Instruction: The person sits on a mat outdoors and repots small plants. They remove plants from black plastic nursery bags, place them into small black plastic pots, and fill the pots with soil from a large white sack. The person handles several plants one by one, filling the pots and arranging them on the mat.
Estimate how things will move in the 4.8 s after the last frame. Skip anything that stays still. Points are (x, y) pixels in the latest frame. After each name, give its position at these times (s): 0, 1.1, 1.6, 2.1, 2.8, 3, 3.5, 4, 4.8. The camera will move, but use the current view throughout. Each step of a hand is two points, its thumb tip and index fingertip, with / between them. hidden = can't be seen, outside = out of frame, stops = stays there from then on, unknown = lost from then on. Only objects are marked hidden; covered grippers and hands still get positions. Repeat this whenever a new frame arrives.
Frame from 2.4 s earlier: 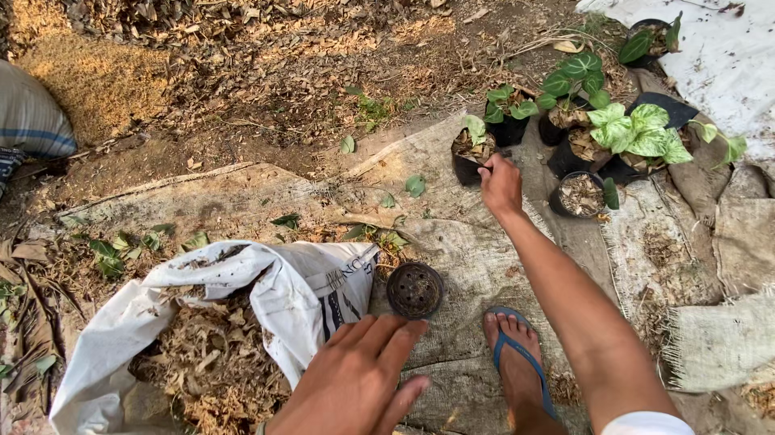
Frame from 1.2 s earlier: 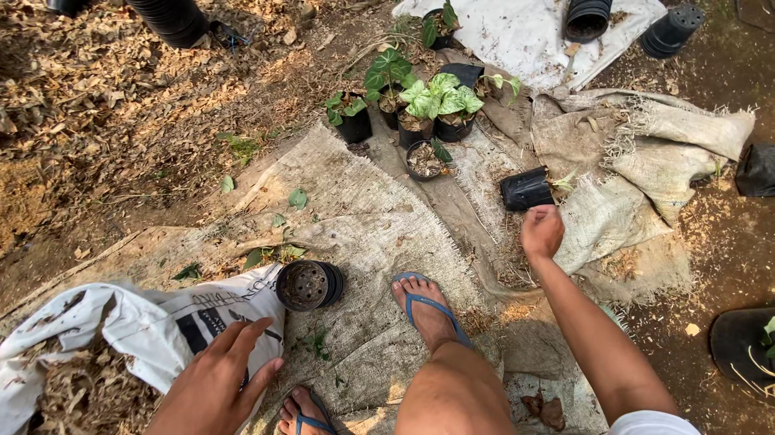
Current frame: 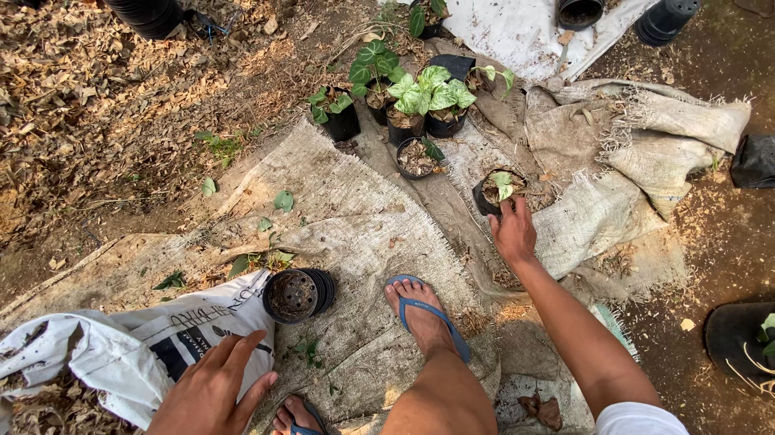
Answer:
small pale-leaved seedling in black nursery bag: (498, 193) (529, 189) stops
variegated light green plant: (413, 94) (356, 113) (299, 282) (290, 307) (253, 330) (260, 339) (274, 304) (160, 331) (3, 319)
black plastic nursery bag: (404, 128) (345, 156) (264, 339) (253, 405) outside outside (257, 398) outside outside
left hand: (270, 375)/(258, 332) (293, 364)/(277, 316) (323, 342)/(246, 281) (313, 402)/(218, 341) outside/(245, 341) outside/(237, 335) (304, 411)/(255, 324) outside/(205, 358) outside
right hand: (489, 218)/(502, 203) (377, 168)/(383, 169) (334, 311)/(315, 291) (302, 294)/(297, 290) (273, 344)/(254, 315) (275, 365)/(254, 315) (306, 342)/(297, 305) (185, 351)/(183, 313) outside/(0, 307)

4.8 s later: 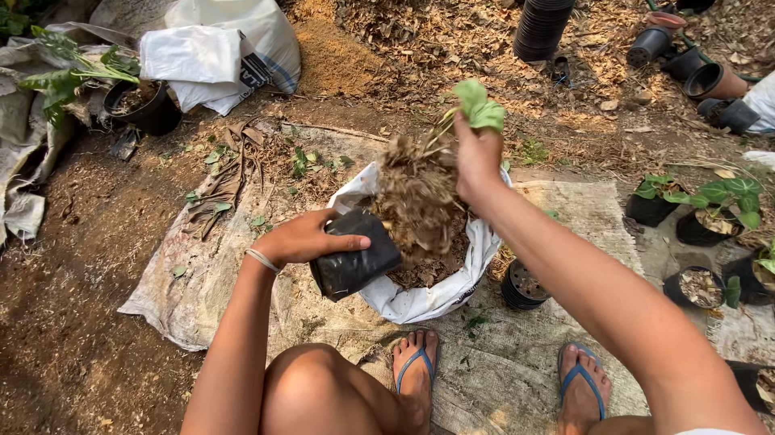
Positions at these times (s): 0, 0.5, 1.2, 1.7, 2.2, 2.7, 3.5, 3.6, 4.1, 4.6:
variegated light green plant: (466, 116) (461, 103) (400, 108) (361, 102) (338, 91) (367, 102) (548, 86) (550, 81) (526, 111) (496, 145)
black plastic nursery bag: (355, 254) (390, 216) (386, 231) (386, 231) (386, 231) (386, 231) (385, 228) (386, 227) (390, 202) (398, 187)
left hand: (363, 243)/(348, 219) (397, 222)/(354, 191) (387, 146)/(387, 147) (373, 140)/(370, 142) (349, 133)/(351, 134) (376, 134)/(378, 129) (373, 248)/(356, 199) (372, 242)/(354, 199) (371, 200)/(358, 188) (400, 202)/(372, 160)
right hand: (457, 111)/(456, 111) (456, 110)/(444, 106) (405, 177)/(403, 159) (404, 171)/(400, 149) (411, 187)/(409, 181) (403, 160)/(402, 153) (558, 119)/(552, 115) (559, 120)/(553, 113) (476, 129)/(479, 118) (401, 165)/(388, 176)

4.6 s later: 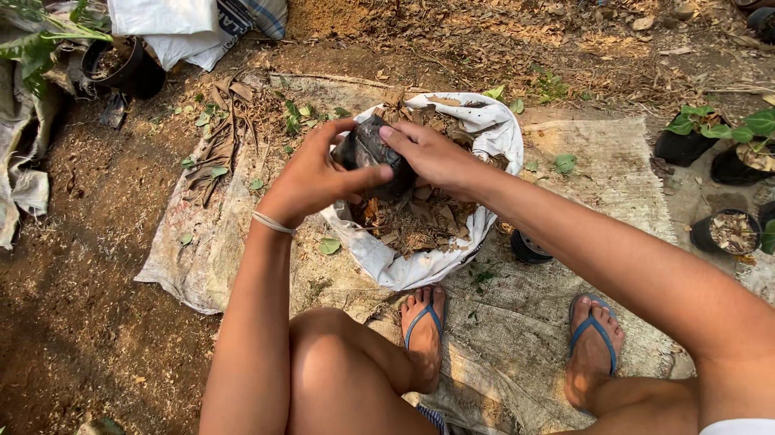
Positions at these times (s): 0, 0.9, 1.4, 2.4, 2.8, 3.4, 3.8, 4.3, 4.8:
black plastic nursery bag: (377, 156) (365, 135) (330, 140) (354, 141) (368, 106) (584, 158) (591, 147) stops
open white sack of potting soil: (424, 196) (424, 196) (424, 196) (424, 196) (424, 196) (407, 192) (402, 183) (394, 159) (401, 157)
left hand: (383, 172)/(351, 125) (345, 116)/(317, 93) (278, 115)/(310, 131) (305, 105)/(322, 143) (331, 88)/(335, 67) (333, 167)/(331, 177) (322, 167)/(319, 155) (309, 150)/(296, 168) (308, 150)/(312, 164)
right hand: (384, 128)/(374, 142) (408, 104)/(396, 113) (403, 190)/(385, 164) (378, 195)/(382, 181) (380, 152)/(395, 105) (576, 123)/(584, 129) (482, 112)/(478, 107) (457, 91)/(469, 76) (492, 106)/(500, 88)

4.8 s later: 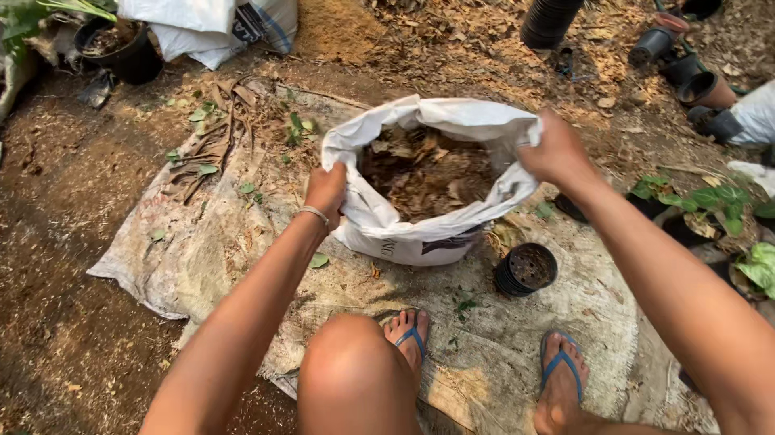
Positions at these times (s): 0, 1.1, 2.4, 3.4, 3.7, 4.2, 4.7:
open white sack of potting soil: (426, 181) (400, 193) stops
small black plastic pot: (685, 280) (685, 280) (576, 310) (542, 249) (530, 253) (517, 279) (517, 279)
dark-leaved seedling with root ball: (701, 282) (701, 282) (683, 264) (674, 256) (617, 251) (589, 202) (576, 167)
left hand: (340, 163)/(342, 176) (506, 231)/(502, 197) (613, 328)/(570, 283) (553, 277)/(534, 224) (553, 282)/(504, 228) (580, 214)/(576, 187) (565, 158)/(563, 164)
right hand: (523, 146)/(529, 132) (678, 297)/(694, 290) (684, 255)/(677, 254) (680, 243)/(674, 246) (620, 238)/(615, 239) (603, 201)/(603, 190) (569, 189)/(591, 168)

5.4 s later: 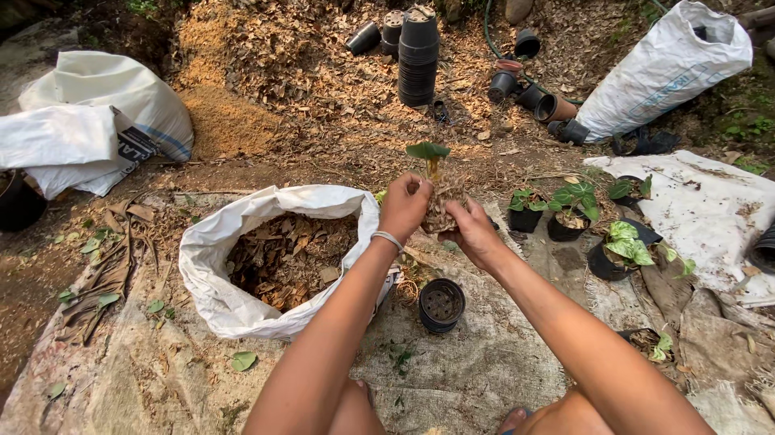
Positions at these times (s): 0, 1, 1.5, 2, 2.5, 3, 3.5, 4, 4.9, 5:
dark-leaved seedling with root ball: (435, 196) (276, 207) (271, 212) (281, 221) (286, 224) (287, 217) (292, 210) stops
left hand: (427, 183)/(426, 188) (252, 183)/(256, 175) (258, 200)/(261, 193) (284, 210)/(285, 206) (268, 203)/(272, 201) (278, 206)/(280, 205) (278, 211)/(276, 209) (281, 207)/(281, 203) stops
right hand: (444, 202)/(440, 198) (286, 243)/(296, 194) (300, 241)/(301, 215) (288, 217)/(291, 209) (305, 220)/(306, 215) (286, 228)/(290, 216) (292, 223)/(290, 214) stops

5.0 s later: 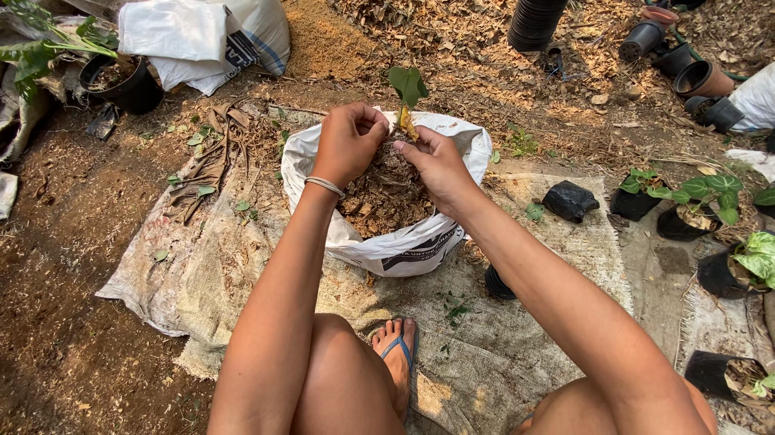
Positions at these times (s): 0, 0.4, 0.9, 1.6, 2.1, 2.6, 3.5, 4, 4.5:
dark-leaved seedling with root ball: (397, 132) (397, 133) (392, 134) (387, 129) (357, 118) (367, 117) (392, 132) (415, 134) (417, 142)
left hand: (384, 124)/(383, 124) (389, 130)/(391, 123) (389, 124)/(383, 125) (389, 120)/(378, 125) (357, 99)/(355, 102) (367, 102)/(366, 106) (394, 130)/(405, 135) (415, 144)/(422, 139) (418, 150)/(423, 147)
right hand: (397, 144)/(394, 132) (394, 146)/(390, 134) (395, 161)/(398, 142) (383, 154)/(387, 139) (382, 180)/(399, 148) (390, 171)/(390, 174) (406, 131)/(408, 116) (418, 129)/(414, 123) (420, 134)/(414, 131)

